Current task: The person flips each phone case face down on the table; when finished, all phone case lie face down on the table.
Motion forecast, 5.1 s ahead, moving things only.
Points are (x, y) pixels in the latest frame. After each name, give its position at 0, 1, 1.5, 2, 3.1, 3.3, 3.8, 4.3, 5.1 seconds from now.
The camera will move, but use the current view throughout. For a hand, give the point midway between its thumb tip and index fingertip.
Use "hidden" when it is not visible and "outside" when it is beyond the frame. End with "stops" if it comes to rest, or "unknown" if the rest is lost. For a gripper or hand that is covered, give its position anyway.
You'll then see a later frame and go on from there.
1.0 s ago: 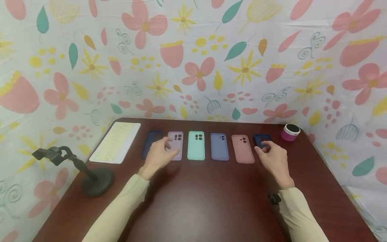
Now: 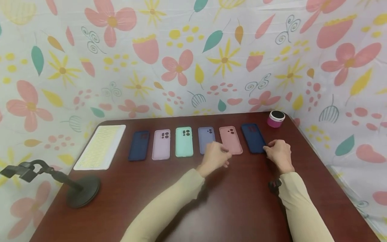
left hand: (237, 152) (258, 153) (265, 153) (269, 147) (259, 151) (259, 151) (256, 148) (235, 148) (231, 154)
right hand: (272, 147) (275, 150) (277, 144) (269, 144) (272, 150) (272, 150) (272, 148) (254, 148) (247, 151)

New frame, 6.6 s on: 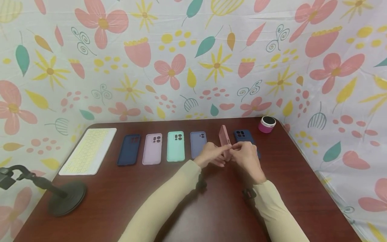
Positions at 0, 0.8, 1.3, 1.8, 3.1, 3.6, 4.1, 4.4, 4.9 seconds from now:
left hand: (235, 150) (225, 147) (225, 153) (226, 157) (205, 151) (199, 158) (200, 158) (203, 156) (208, 152)
right hand: (237, 149) (234, 156) (236, 155) (238, 154) (217, 155) (213, 156) (212, 155) (213, 154) (214, 149)

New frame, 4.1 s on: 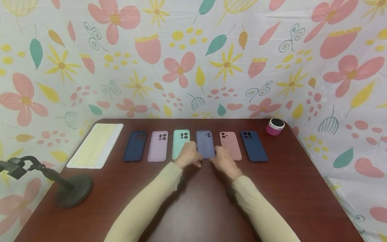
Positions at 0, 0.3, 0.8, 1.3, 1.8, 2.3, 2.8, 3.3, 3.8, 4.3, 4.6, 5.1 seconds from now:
left hand: (206, 158) (209, 156) (214, 152) (216, 150) (209, 145) (206, 148) (206, 154) (206, 156) (203, 151) (187, 148) (181, 155) (181, 157)
right hand: (218, 155) (219, 154) (220, 150) (217, 149) (214, 155) (216, 157) (221, 156) (222, 155) (215, 151) (200, 154) (196, 154) (195, 157)

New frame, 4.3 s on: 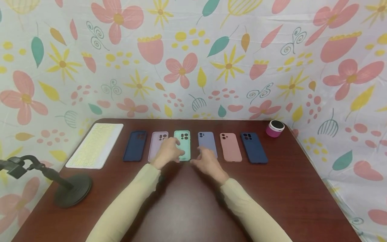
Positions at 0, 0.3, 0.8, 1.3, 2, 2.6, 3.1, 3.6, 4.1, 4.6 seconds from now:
left hand: (188, 148) (182, 156) (181, 158) (187, 155) (195, 152) (190, 147) (184, 147) (183, 151) (182, 156) (182, 156)
right hand: (201, 155) (197, 155) (195, 158) (196, 156) (196, 150) (193, 152) (192, 158) (196, 159) stops

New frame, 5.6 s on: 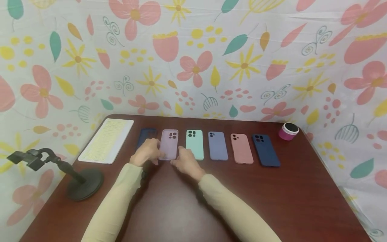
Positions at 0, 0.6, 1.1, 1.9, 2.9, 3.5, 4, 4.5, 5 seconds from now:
left hand: (168, 151) (168, 154) (172, 149) (178, 150) (169, 145) (166, 149) (166, 151) (167, 154) (165, 150)

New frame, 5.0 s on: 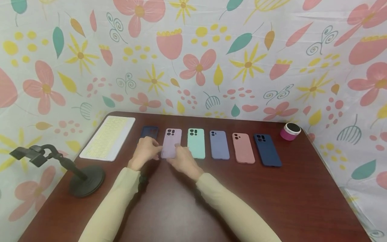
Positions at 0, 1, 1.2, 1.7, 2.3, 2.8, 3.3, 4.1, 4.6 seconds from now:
navy phone case: (149, 134) (149, 134) (149, 134) (144, 141) (143, 139) (145, 135) (144, 135) (140, 137) (139, 139)
left hand: (167, 148) (146, 145) (144, 144) (143, 148) (150, 146) (155, 146) (150, 140) (141, 143) (142, 147)
right hand: (178, 152) (159, 153) (157, 154) (158, 155) (159, 149) (156, 146) (154, 153) (154, 157) (155, 157)

